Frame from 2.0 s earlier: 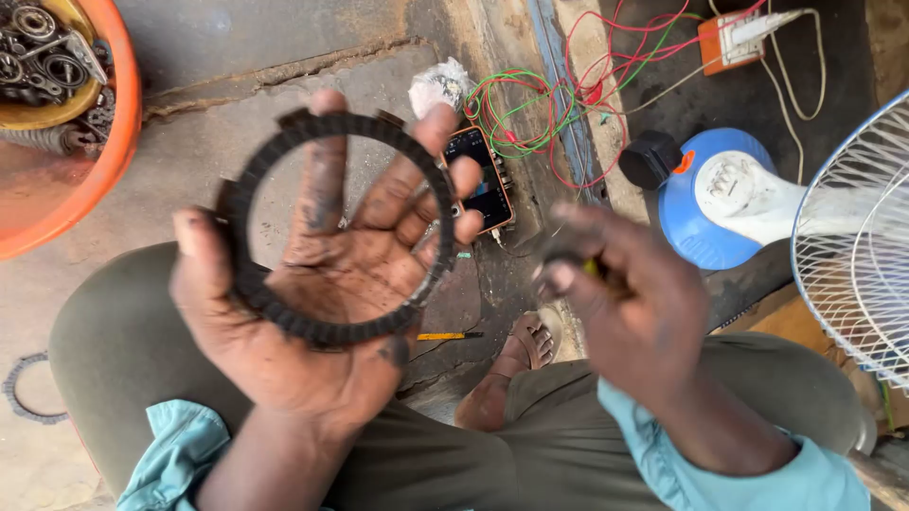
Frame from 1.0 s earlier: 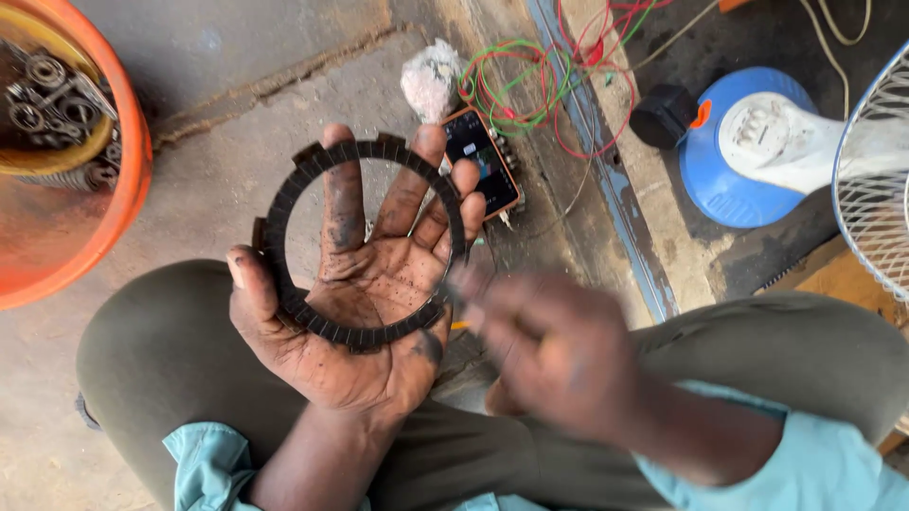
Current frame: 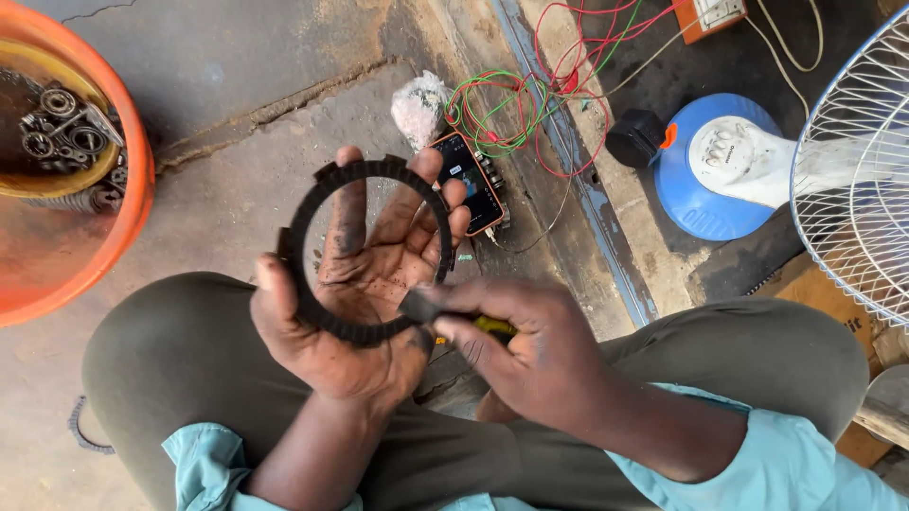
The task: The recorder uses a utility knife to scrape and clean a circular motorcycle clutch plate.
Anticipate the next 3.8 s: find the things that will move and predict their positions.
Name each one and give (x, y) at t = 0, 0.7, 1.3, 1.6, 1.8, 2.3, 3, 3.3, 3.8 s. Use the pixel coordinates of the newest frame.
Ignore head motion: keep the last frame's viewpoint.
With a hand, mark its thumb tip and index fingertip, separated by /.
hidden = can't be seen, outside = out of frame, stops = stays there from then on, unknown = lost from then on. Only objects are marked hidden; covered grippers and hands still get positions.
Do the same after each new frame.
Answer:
black ring-shaped clutch plate: (369, 250) (373, 242) (409, 245) (418, 244) (432, 230) (361, 228) stops
yellow utility knife: (487, 324) (499, 305) (554, 237) (569, 272) (566, 264) (550, 281) (493, 332) (499, 336) (512, 296)
left hand: (248, 267)/(362, 148) (256, 256)/(365, 150) (287, 261)/(390, 120) (294, 310)/(397, 101) (299, 278)/(451, 137) (235, 267)/(376, 102) (284, 293)/(360, 126) (293, 291)/(359, 124) (293, 284)/(364, 129)
right hand: (446, 330)/(431, 292) (452, 319)/(437, 285) (525, 234)/(531, 194) (564, 226)/(561, 199) (565, 220)/(564, 197) (521, 258)/(529, 226) (466, 294)/(448, 261) (474, 291)/(454, 252) (478, 274)/(470, 239)

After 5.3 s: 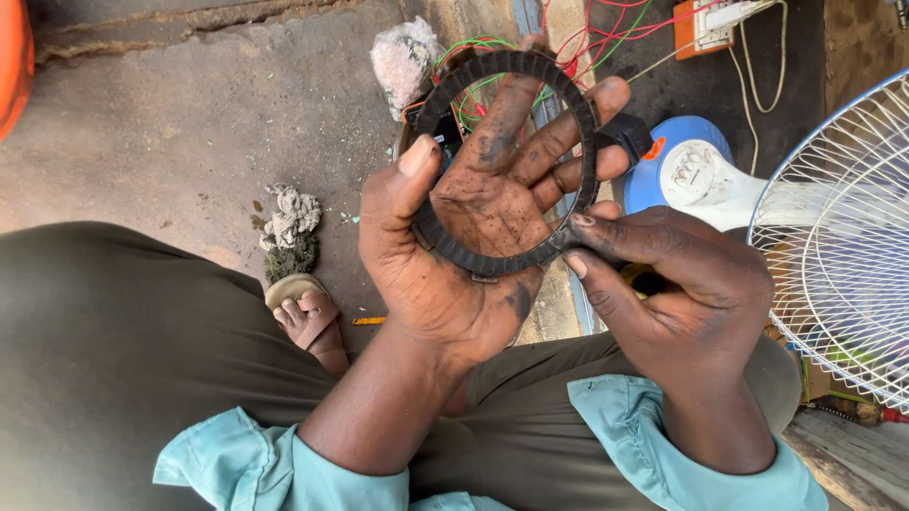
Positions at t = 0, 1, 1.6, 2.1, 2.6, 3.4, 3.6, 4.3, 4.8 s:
black ring-shaped clutch plate: (503, 162) (491, 158) (499, 161) (493, 164) (490, 159) (431, 123) (427, 123) (446, 121) (469, 141)
yellow utility knife: (633, 274) (607, 270) (619, 271) (609, 263) (607, 268) (603, 281) (632, 275) (812, 330) (523, 325)
left hand: (410, 145)/(538, 95) (385, 132)/(521, 112) (394, 131)/(531, 109) (402, 137)/(526, 115) (389, 138)/(520, 105) (278, 98)/(477, 12) (275, 101)/(469, 12) (300, 107)/(483, 19) (347, 127)/(500, 42)
right hand: (575, 253)/(595, 220) (554, 256)/(565, 227) (548, 264)/(558, 235) (544, 257)/(548, 226) (541, 259)/(546, 233) (632, 219)/(640, 173) (676, 187)/(672, 159) (733, 196)/(715, 138) (564, 237)/(589, 183)

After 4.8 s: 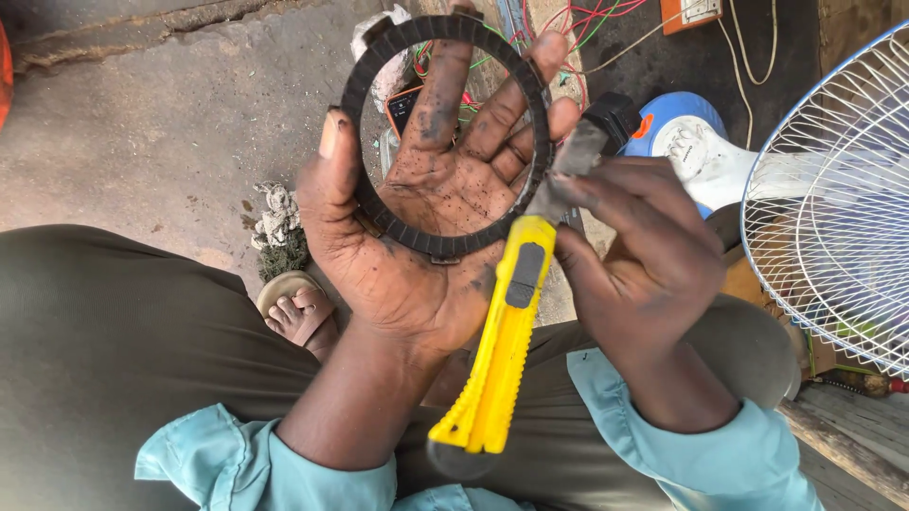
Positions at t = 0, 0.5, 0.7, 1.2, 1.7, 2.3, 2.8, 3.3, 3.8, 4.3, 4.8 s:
black ring-shaped clutch plate: (445, 136) (460, 143) (459, 142) (471, 149) (474, 150) (472, 155) (478, 154) stops
yellow utility knife: (508, 319) (778, 120) (752, 204) (749, 205) (740, 241) (737, 244) (740, 232) (738, 218) (745, 210) (752, 181) (756, 176)
left hand: (320, 126)/(472, 36) (332, 132)/(495, 62) (330, 139)/(484, 79) (354, 163)/(493, 94) (355, 156)/(492, 99) (379, 173)/(505, 97) (366, 157)/(500, 99) (375, 156)/(506, 105) (370, 154)/(506, 103) (368, 147)/(509, 94) (364, 143)/(508, 90)
right hand: (547, 230)/(568, 174) (649, 180)/(658, 179) (615, 238)/(633, 217) (594, 235)/(637, 206) (587, 239)/(628, 208) (583, 234)/(600, 215) (598, 229)/(629, 213) (596, 216)/(614, 204) (582, 211)/(604, 200) (587, 206)/(599, 188) (582, 212)/(594, 197)

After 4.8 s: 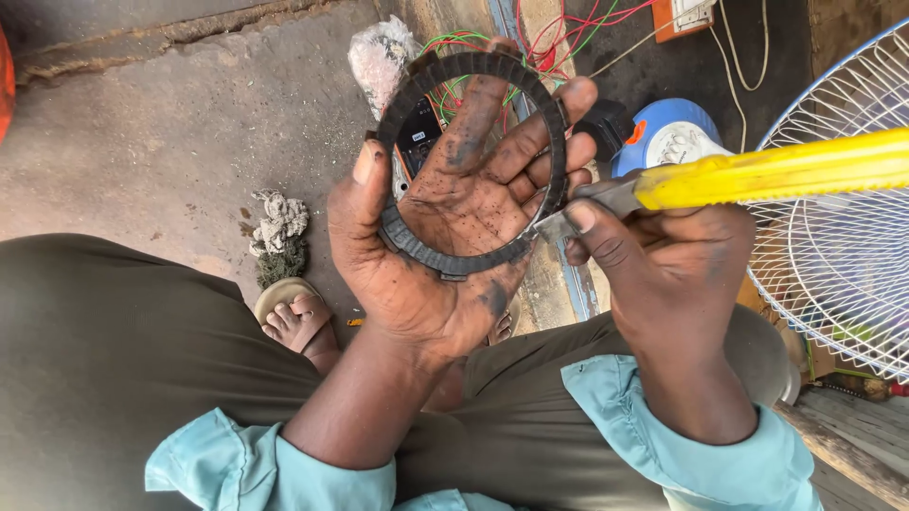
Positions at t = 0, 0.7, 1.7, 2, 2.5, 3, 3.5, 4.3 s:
black ring-shaped clutch plate: (470, 163) (472, 161) (458, 156) (461, 156) (453, 156) stops
yellow utility knife: (746, 176) (748, 167) (746, 214) (753, 216) (733, 187) (734, 191) (728, 194) (695, 179)
left hand: (355, 149)/(498, 95) (353, 155)/(495, 96) (351, 152)/(486, 77) (360, 154)/(490, 84) (346, 151)/(475, 98) (340, 153)/(469, 93) (348, 157)/(473, 88) (361, 157)/(479, 81)
right hand: (575, 214)/(586, 199) (570, 215)/(576, 197) (580, 218)/(603, 217) (574, 212)/(593, 200) (544, 222)/(553, 210) (549, 222)/(557, 214) (542, 230)/(553, 215) (537, 232)/(547, 217)

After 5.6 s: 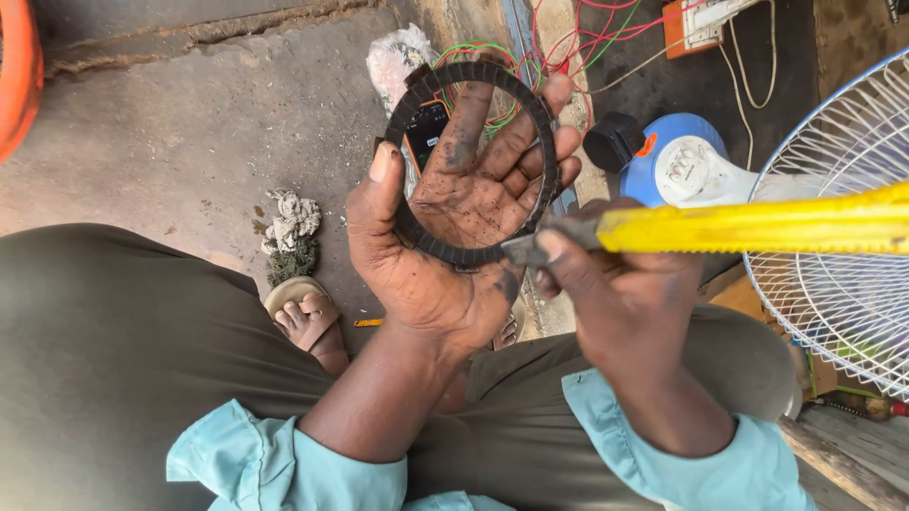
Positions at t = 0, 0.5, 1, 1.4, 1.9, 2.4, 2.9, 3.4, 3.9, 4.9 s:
black ring-shaped clutch plate: (469, 163) (467, 159) (414, 126) (405, 123) (433, 138) (472, 157) (469, 159) (477, 156) (485, 159) (495, 159)
yellow utility knife: (731, 230) (761, 211) (715, 304) (677, 277) (604, 273) (571, 254) (537, 228) (545, 234) (546, 237) (545, 243)
left hand: (375, 154)/(494, 96) (361, 152)/(492, 86) (274, 128)/(433, 28) (266, 136)/(421, 30) (308, 144)/(450, 50) (369, 159)/(489, 80) (376, 161)/(492, 93) (389, 149)/(505, 88) (392, 140)/(522, 82) (409, 131)/(532, 115)
right hand: (559, 234)/(568, 229) (614, 198)/(621, 191) (642, 174)/(650, 143) (654, 186)/(662, 139) (599, 212)/(612, 167) (560, 238)/(571, 199) (541, 239)/(545, 203) (549, 239)/(555, 208) (547, 232)/(558, 214) (546, 242)/(561, 221)

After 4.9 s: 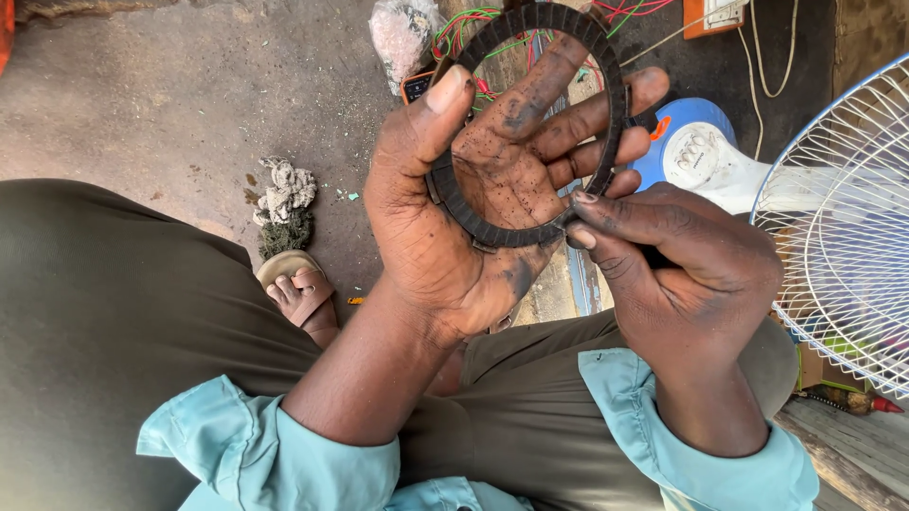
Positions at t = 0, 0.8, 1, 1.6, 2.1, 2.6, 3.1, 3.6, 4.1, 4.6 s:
black ring-shaped clutch plate: (527, 124) (521, 121) (516, 119) (516, 120) (511, 128) (523, 121) (516, 123) (516, 120) (511, 122) (497, 119)
yellow utility knife: (572, 221) (559, 216) (543, 224) (554, 213) (548, 220) (561, 220) (546, 225) (547, 221) (614, 286) (588, 261)
left hand: (434, 85)/(571, 75) (435, 75)/(572, 77) (426, 73)/(562, 79) (420, 76)/(562, 72) (418, 81)/(552, 89) (422, 75)/(577, 63) (423, 76)/(562, 76) (421, 80)/(563, 71) (417, 80)/(561, 45) (414, 67)/(543, 31)
right hand: (573, 220)/(592, 197) (564, 216)/(580, 204) (558, 223)/(569, 204) (567, 213)/(577, 198) (558, 222)/(565, 199) (569, 222)/(587, 199) (555, 226)/(570, 204) (561, 233)/(573, 206) (652, 221)/(608, 202) (627, 225)/(579, 173)

